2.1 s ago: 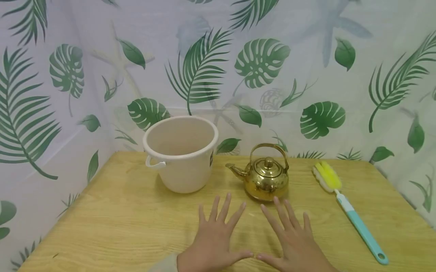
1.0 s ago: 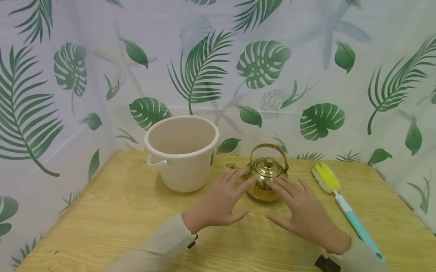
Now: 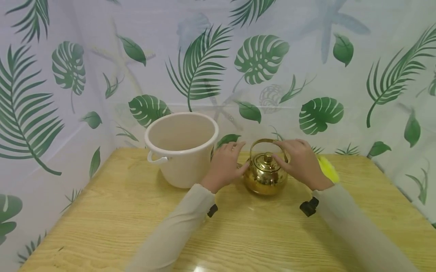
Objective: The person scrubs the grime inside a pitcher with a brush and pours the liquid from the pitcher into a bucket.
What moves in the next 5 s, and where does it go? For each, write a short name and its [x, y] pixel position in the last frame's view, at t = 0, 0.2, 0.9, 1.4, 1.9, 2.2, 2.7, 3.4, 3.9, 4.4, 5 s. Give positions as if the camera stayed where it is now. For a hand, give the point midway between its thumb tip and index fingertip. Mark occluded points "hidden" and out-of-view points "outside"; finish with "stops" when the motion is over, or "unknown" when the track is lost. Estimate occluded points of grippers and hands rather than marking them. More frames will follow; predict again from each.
gold metal teapot: [265, 176] [265, 176] [265, 176] [268, 177] [267, 177] [267, 176] [270, 182] [270, 191] [274, 195] stops
gold teapot lid: [267, 162] [267, 162] [267, 162] [268, 161] [268, 161] [268, 161] [270, 167] [271, 176] [273, 179] stops
left hand: [251, 151] [253, 150] [255, 157] [256, 160] [255, 158] [255, 159] [256, 167] [257, 175] [259, 179] [258, 178] [256, 172]
right hand: [275, 149] [279, 146] [284, 152] [285, 156] [285, 160] [287, 159] [290, 164] [290, 172] stops

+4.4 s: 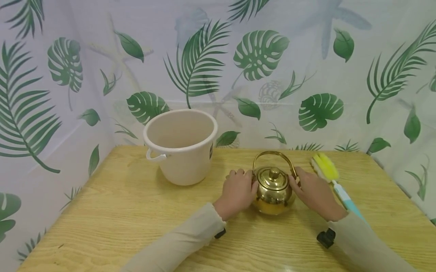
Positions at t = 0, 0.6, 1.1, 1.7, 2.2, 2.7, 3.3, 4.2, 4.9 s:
left hand: [258, 175] [256, 169] [258, 163] [276, 163] [278, 166] [279, 168] [278, 169] [280, 163] [277, 162]

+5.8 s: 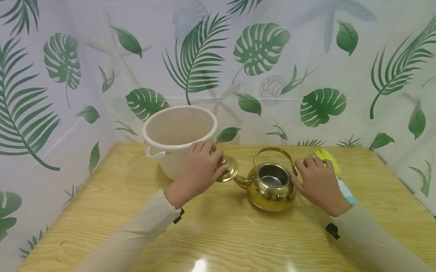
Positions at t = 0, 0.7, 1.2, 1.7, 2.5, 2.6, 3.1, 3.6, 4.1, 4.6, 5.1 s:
gold teapot lid: [225, 168] [200, 183] [189, 191] [182, 197] [177, 200] stops
left hand: [231, 162] [208, 176] [199, 183] [192, 188] [188, 192] [188, 192] [187, 194] [195, 187] [200, 186] [218, 183] [250, 180]

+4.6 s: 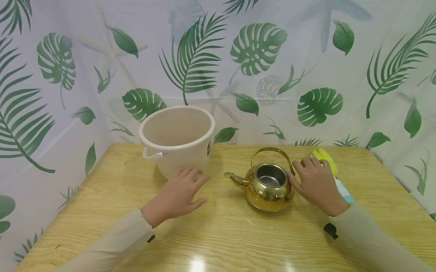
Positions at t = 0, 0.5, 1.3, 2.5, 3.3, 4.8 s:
left hand: [216, 184] [247, 180] [281, 184] [284, 189] [283, 190] [281, 186]

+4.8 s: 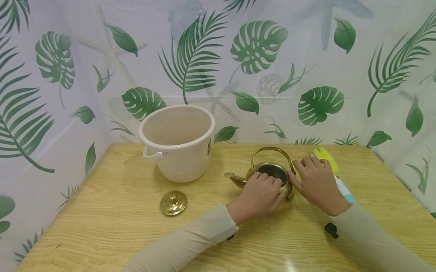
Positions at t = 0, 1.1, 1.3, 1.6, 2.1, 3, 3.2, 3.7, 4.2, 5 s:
metal tea strainer basket: [272, 172] [274, 172] [274, 171] [274, 167] [275, 163] [261, 161] [253, 162] [224, 162] [201, 164] [195, 173]
left hand: [281, 185] [280, 180] [280, 179] [281, 178] [281, 173] [269, 171] [260, 172] [234, 171] [213, 171] [208, 181]

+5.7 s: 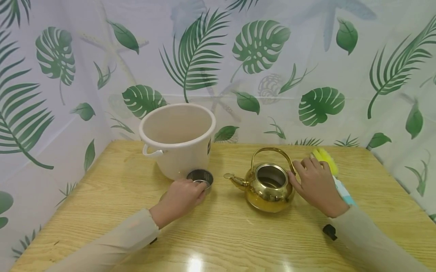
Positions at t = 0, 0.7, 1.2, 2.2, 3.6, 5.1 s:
metal tea strainer basket: [200, 179] [200, 183] [200, 185] [200, 186] [197, 189] [197, 189]
left hand: [211, 185] [211, 190] [212, 193] [212, 193] [251, 171] [256, 166]

